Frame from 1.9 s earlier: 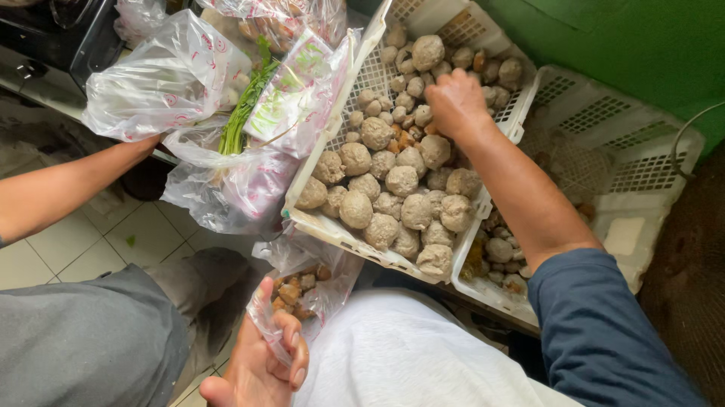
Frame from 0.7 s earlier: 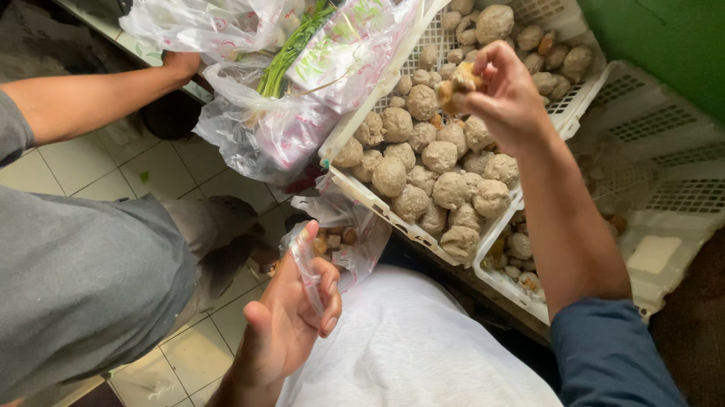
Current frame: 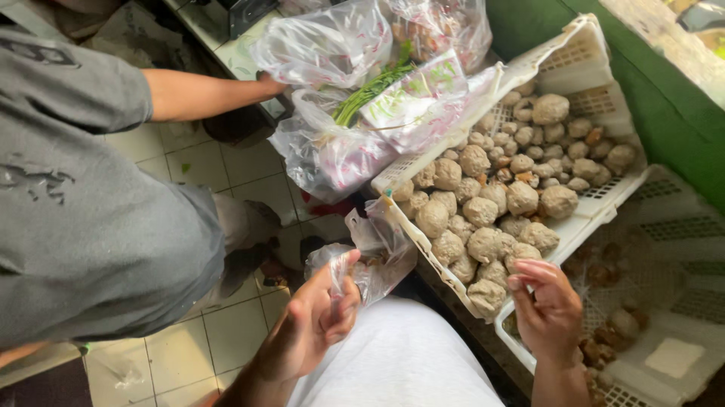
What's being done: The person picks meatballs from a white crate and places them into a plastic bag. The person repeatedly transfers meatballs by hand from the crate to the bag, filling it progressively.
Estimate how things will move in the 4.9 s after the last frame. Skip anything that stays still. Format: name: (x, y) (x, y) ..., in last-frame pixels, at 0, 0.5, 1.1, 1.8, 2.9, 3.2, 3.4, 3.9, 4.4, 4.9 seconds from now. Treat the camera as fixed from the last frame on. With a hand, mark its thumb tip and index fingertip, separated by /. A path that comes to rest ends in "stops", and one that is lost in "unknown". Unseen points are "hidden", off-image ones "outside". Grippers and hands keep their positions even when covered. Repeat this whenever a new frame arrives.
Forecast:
clear plastic bag of fried pieces: (368, 254) (337, 240) (241, 237) (153, 281) hidden hidden hidden hidden hidden hidden
left hand: (281, 303)/(357, 255) (260, 285)/(325, 242) (139, 261)/(175, 248) (200, 249)/(157, 267) (439, 179)/(434, 151) (437, 170)/(435, 154) (428, 166)/(427, 150) (423, 168)/(424, 153) (421, 177)/(429, 139) (470, 201)/(491, 154)
right hand: (509, 279)/(514, 269) (515, 285)/(528, 277) (513, 304)/(530, 293) (536, 313)/(555, 310) (570, 347)/(579, 349) (555, 315)/(570, 294) (556, 292)/(562, 276) (563, 291)/(586, 278) (512, 270)/(533, 259) (503, 266)/(532, 248)

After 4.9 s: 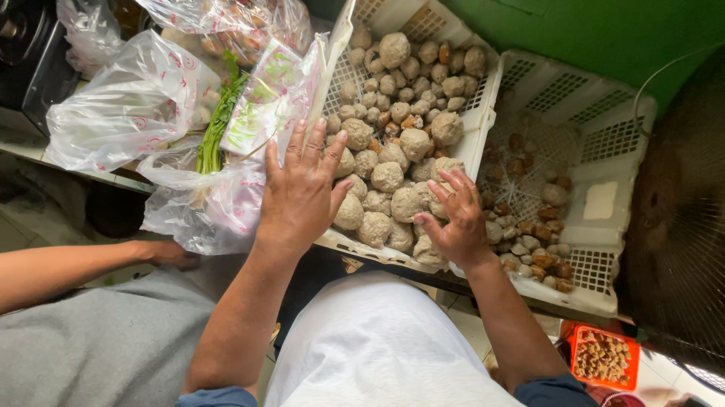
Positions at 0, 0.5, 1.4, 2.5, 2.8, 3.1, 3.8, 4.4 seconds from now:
left hand: (351, 185)/(341, 135) (354, 181)/(344, 137) (350, 177)/(337, 135) (252, 137)/(253, 123) (285, 116)/(281, 115) (292, 108)/(289, 104) (291, 94)/(286, 95) (286, 80)/(279, 86)
right hand: (416, 218)/(431, 189) (431, 211)/(435, 180) (434, 199)/(436, 175) (427, 203)/(443, 181) (437, 211)/(452, 187) (457, 212)/(466, 190) (476, 197)/(482, 181) (483, 191)/(488, 177)

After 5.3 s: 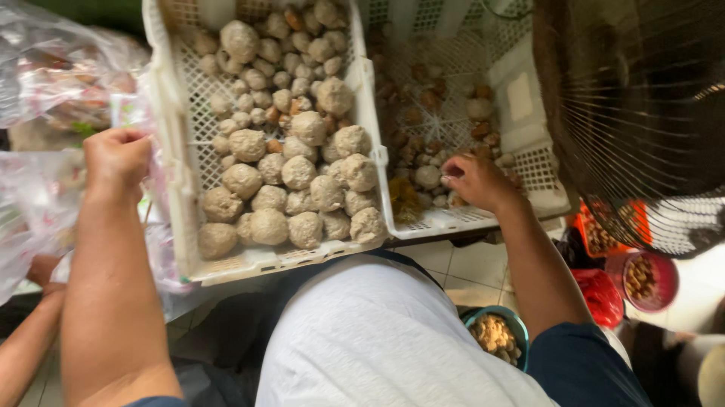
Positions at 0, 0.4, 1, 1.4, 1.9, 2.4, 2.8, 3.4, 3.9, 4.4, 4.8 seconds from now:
thin plastic bag with red print: hidden hidden hidden hidden hidden hidden hidden hidden (87, 170) (182, 196) (385, 219)
left hand: (154, 135)/(151, 140) (99, 116)/(106, 118) (68, 114)/(83, 129) (110, 150)/(126, 160) (119, 188)/(95, 173) (134, 187)/(111, 175) (93, 212)/(95, 216) (98, 200)/(109, 208) (62, 240)/(93, 229) (173, 202)/(137, 159) (234, 254)/(148, 212)
right hand: (445, 177)/(448, 169) (436, 162)/(441, 152) (443, 159)/(449, 148) (345, 148)/(350, 139) (91, 172)/(99, 164) (98, 183)/(75, 146) (98, 184)/(56, 165) (96, 205)/(72, 195) (108, 155)/(83, 143) (224, 195)/(220, 199) (460, 199)/(447, 207)

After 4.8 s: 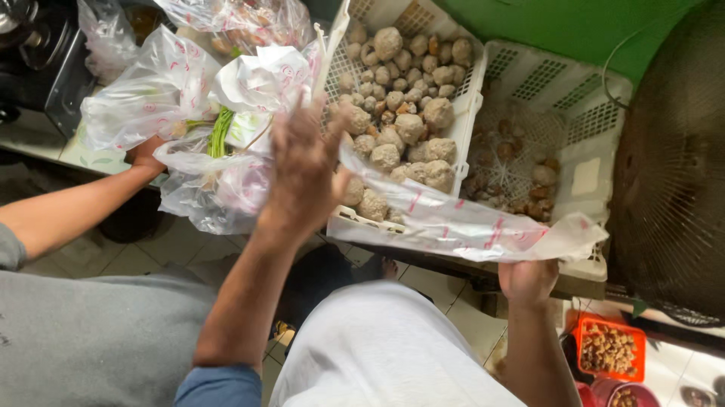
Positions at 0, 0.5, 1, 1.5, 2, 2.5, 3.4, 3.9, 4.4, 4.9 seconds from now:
thin plastic bag with red print: (464, 224) (418, 256) (399, 161) (391, 152) (306, 193) (181, 281) (296, 257) (325, 213) (254, 243) (251, 246)
left hand: (359, 180)/(339, 110) (382, 296)/(381, 245) (305, 211)/(322, 195) (319, 218)/(290, 196) (292, 253)/(294, 243) (255, 312)/(267, 312) (320, 238)/(312, 249) (288, 236)/(276, 222) (279, 271)/(254, 231) (283, 247)/(265, 227)
right hand: (542, 232)/(526, 235) (439, 240)/(440, 249) (444, 126)/(441, 132) (441, 112)/(407, 116) (369, 141)/(338, 154) (265, 265)/(256, 231) (327, 210)/(321, 210) (350, 156)/(346, 158) (326, 169)/(318, 152) (376, 99)/(346, 97)

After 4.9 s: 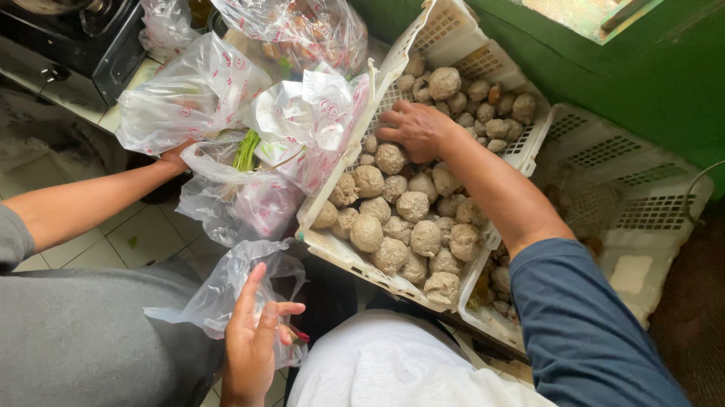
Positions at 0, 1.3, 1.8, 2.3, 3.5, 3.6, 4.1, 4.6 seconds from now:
thin plastic bag with red print: (240, 294) (233, 291) (228, 293) (178, 346) (293, 300) (290, 297) (290, 292) (296, 297)
handful of small meatballs: (399, 122) (413, 137) (388, 138) (271, 313) hidden hidden hidden hidden
large grey meatball: (446, 177) (446, 177) (446, 177) (446, 177) (446, 177) (406, 147) (369, 146) (369, 146)
left hand: (272, 305)/(261, 271) (290, 311)/(287, 277) (295, 312)/(284, 270) outside/(347, 354) (265, 348)/(279, 291) (274, 343)/(288, 290) (296, 334)/(300, 291) (291, 337)/(296, 295)
right hand: (412, 146)/(381, 136) (397, 140)/(400, 131) (383, 137)/(377, 126) (289, 334)/(264, 317) (384, 194)/(379, 178) (405, 168)/(403, 131) (419, 144)/(420, 131) (451, 186)/(437, 168)

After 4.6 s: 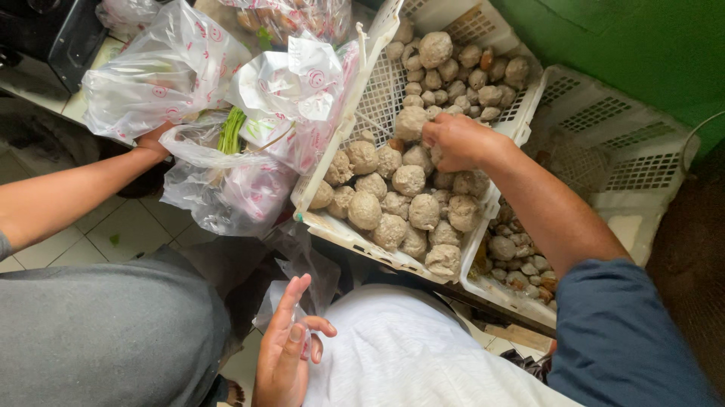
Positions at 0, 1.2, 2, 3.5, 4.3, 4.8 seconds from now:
thin plastic bag with red print: (297, 283) (302, 276) (296, 275) (294, 275) (310, 277) (321, 281)
large grey meatball: (411, 123) (386, 79) (403, 93) stops
handful of small meatballs: hidden hidden (420, 105) (417, 133) (413, 130) (481, 86)
left hand: (296, 324)/(297, 281) (305, 315)/(307, 276) (303, 312)/(305, 277) (306, 312)/(308, 275) (319, 307)/(322, 270) (321, 315)/(319, 279)
right hand: (448, 160)/(432, 141) (371, 98)/(381, 69) (401, 116)/(422, 63) (418, 132)/(416, 126) (420, 142)/(407, 121) (461, 83)/(462, 78)

